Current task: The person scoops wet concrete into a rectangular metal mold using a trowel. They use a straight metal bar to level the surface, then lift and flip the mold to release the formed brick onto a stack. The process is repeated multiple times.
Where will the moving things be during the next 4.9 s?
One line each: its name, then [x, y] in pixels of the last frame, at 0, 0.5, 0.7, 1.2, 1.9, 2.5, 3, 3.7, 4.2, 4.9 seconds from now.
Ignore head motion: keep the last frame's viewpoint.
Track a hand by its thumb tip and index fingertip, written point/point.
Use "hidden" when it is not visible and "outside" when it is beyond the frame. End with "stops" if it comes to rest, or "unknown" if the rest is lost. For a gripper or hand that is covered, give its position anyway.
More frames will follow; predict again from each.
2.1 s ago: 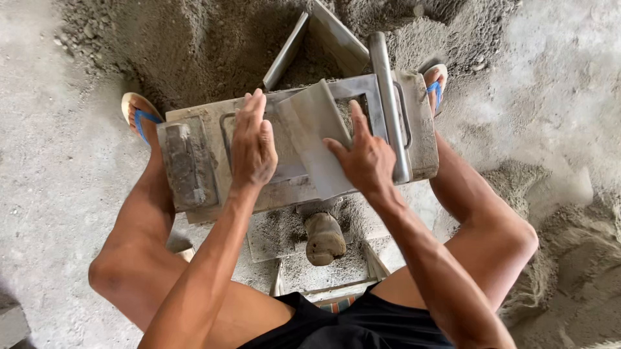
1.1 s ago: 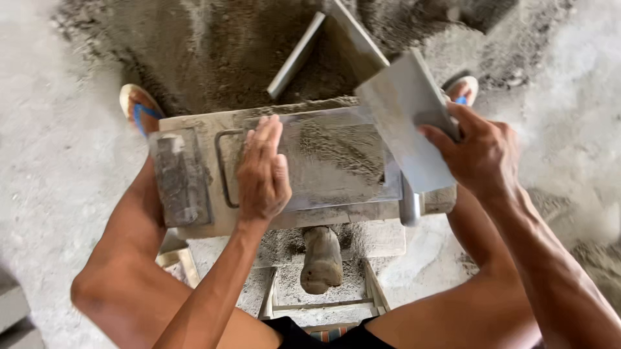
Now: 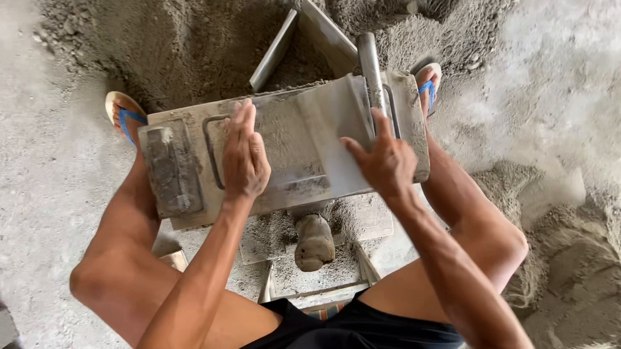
flat metal scraper trowel: [337, 134] [364, 109] [373, 124] [310, 137] [550, 150] [508, 246] [515, 243] stops
press lid with block handle: [172, 169] [172, 169] [172, 169] [172, 169] [172, 169] [172, 169] [172, 169] [178, 158] [303, 126] [317, 125]
left hand: [256, 140]/[255, 111] [264, 134]/[263, 106] [264, 133]/[261, 104] [298, 126]/[283, 89] [523, 122]/[539, 106] [576, 209]/[573, 198] [403, 139]/[401, 127] [193, 156]/[162, 164] [307, 154]/[287, 120] [334, 147]/[319, 115]
right hand: [345, 147]/[373, 118] [382, 115]/[404, 105] [368, 138]/[397, 124] [313, 164]/[322, 152] [561, 182]/[579, 178] [512, 248]/[528, 236] [412, 166]/[409, 142] [297, 164]/[288, 149] [413, 132]/[404, 139] [413, 128]/[404, 128]

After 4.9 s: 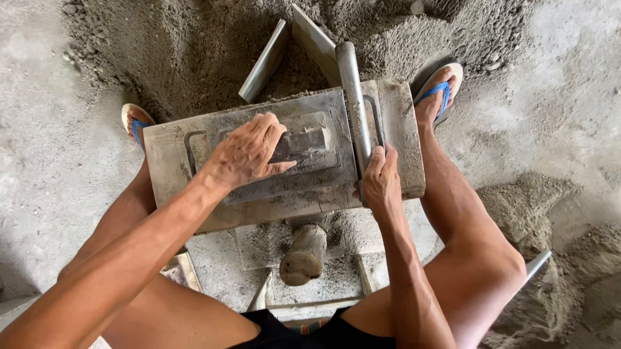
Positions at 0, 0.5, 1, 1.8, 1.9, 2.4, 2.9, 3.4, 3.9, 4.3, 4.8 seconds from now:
rectangular metal mold with handles: [283, 145] [283, 145] [283, 145] [283, 145] [283, 145] [283, 145] [283, 145] [283, 145] [287, 147] [295, 192] [270, 113]
press lid with block handle: [283, 147] [285, 142] [277, 148] [276, 153] [276, 154] [278, 148] [278, 147] [283, 147] [283, 147] [291, 191] [267, 111]
round metal bar: [356, 118] [374, 178] [290, 195] [297, 183] [288, 172] [297, 183] [283, 174] [399, 158] [392, 128] stops
left hand: [297, 170]/[284, 138] [308, 166]/[294, 122] [266, 189]/[244, 132] [267, 195]/[245, 137] [269, 197]/[244, 138] [265, 193]/[246, 137] [268, 193]/[245, 135] [181, 124]/[189, 130] [200, 126]/[207, 144] [205, 172]/[215, 181] [191, 77]/[186, 99]
right hand: [380, 152]/[379, 149] [373, 159]/[376, 144] [261, 172]/[270, 195] [247, 165]/[275, 185] [260, 173]/[277, 182] [268, 158]/[280, 185] [263, 181]/[277, 191] [384, 136]/[391, 161] [390, 119]/[398, 112] [363, 133]/[361, 147] [350, 76]/[347, 81]

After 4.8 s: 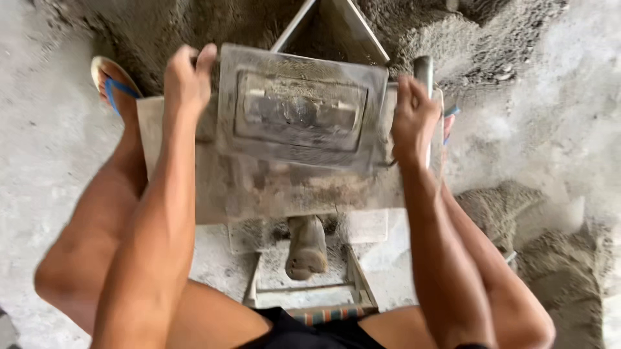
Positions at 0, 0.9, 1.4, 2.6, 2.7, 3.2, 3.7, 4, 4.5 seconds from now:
rectangular metal mold with handles: [301, 109] [314, 235] [300, 226] stops
press lid with block handle: [301, 109] [321, 283] [312, 284] [190, 202] [180, 181] [178, 176] [178, 176] [178, 176] hidden
formed concrete brick: hidden [318, 253] [316, 270] [316, 270] [316, 270] [316, 270] [315, 269] [314, 265] hidden
left hand: [212, 53]/[197, 75] [251, 224]/[252, 238] [239, 238]/[245, 238] [229, 204]/[190, 187] [216, 180]/[175, 171] [213, 211]/[208, 208] [246, 247]/[273, 245] [236, 239]/[267, 236] unknown
right hand: [402, 86]/[393, 88] [388, 218]/[376, 229] [392, 230]/[385, 222] [207, 169]/[202, 163] [186, 144]/[184, 143] [295, 194]/[293, 181] [375, 244]/[372, 237] [376, 234]/[356, 235] unknown

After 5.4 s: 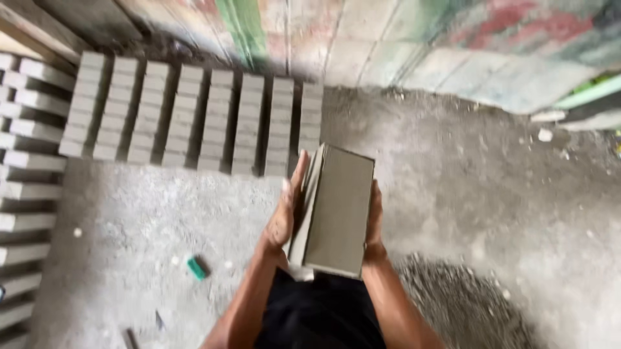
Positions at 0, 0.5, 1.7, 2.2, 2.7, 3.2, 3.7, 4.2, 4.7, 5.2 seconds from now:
formed concrete brick: [338, 211] [334, 92] [312, 163] [313, 163] [313, 160] [313, 160] hidden hidden hidden hidden
black rectangular base plate: hidden hidden [316, 195] [319, 196] [318, 193] [308, 182] [249, 177] outside outside outside
left hand: [284, 185]/[306, 155] [301, 102]/[307, 92] [299, 155]/[301, 154] [300, 156]/[302, 155] [304, 178]/[298, 172] [278, 150]/[288, 146] [238, 266]/[238, 266] outside outside outside
right hand: [405, 199]/[391, 169] [370, 115]/[362, 100] [334, 175]/[332, 183] [332, 177]/[328, 178] [323, 179]/[319, 178] [309, 140]/[316, 138] [237, 153]/[230, 138] outside outside outside

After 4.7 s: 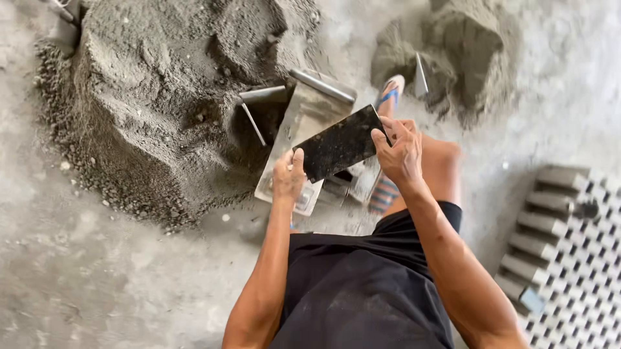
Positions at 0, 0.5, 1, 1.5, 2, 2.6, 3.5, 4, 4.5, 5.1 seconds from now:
rectangular metal mold with handles: [342, 177] [342, 177] [342, 177] [342, 177] [342, 177] [342, 177] [361, 162] [307, 138] stops
black rectangular base plate: [342, 143] [329, 128] [319, 131] [310, 139] [311, 140] [307, 139] [307, 139] [307, 139] hidden hidden
narrow metal scoop plate: [253, 124] [253, 124] [253, 124] [253, 124] [253, 124] [253, 124] [253, 124] [253, 124] [252, 122] [210, 110]
wide metal scoop plate: [263, 95] [263, 95] [263, 95] [263, 95] [263, 95] [263, 95] [263, 95] [263, 95] [263, 98] [224, 88]
left hand: [303, 153]/[300, 155] [323, 135]/[312, 148] [313, 138]/[299, 148] [306, 145]/[291, 156] [307, 155]/[295, 163] [342, 181]/[341, 183] [333, 193]/[342, 196] [286, 173]/[288, 173] [262, 129]/[254, 135] [221, 122]/[216, 121]
right hand: [372, 134]/[379, 122] [341, 105]/[336, 95] [322, 116]/[314, 103] [316, 124]/[310, 112] [323, 121]/[321, 113] [366, 138]/[366, 136] [365, 120]/[373, 125] [314, 94]/[313, 98] [269, 93]/[264, 87] [239, 88]/[240, 87]

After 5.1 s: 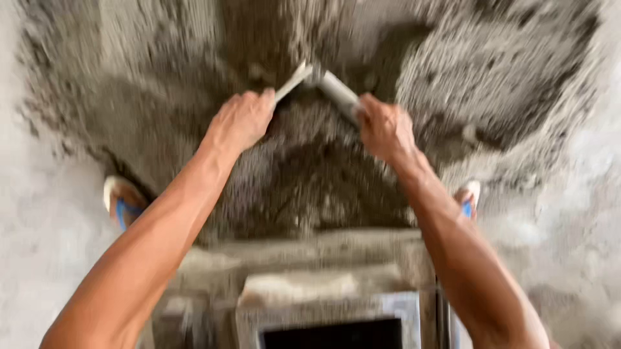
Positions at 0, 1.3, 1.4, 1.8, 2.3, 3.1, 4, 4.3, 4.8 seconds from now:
narrow metal scoop plate: [283, 90] [257, 160] [253, 164] [272, 244] [310, 257] [263, 165] [244, 320] [258, 300] [275, 296]
wide metal scoop plate: [344, 99] [381, 151] [398, 153] [436, 236] [370, 317] [386, 230] [319, 300] [319, 319] outside
left hand: [268, 126]/[267, 113] [253, 228]/[254, 214] [252, 255]/[253, 241] outside/[264, 345] outside/[291, 330] [258, 209]/[252, 196] outside outside outside
right hand: [359, 130]/[363, 132] [383, 198]/[370, 205] [405, 220]/[387, 224] outside outside [411, 273]/[418, 276] outside outside outside

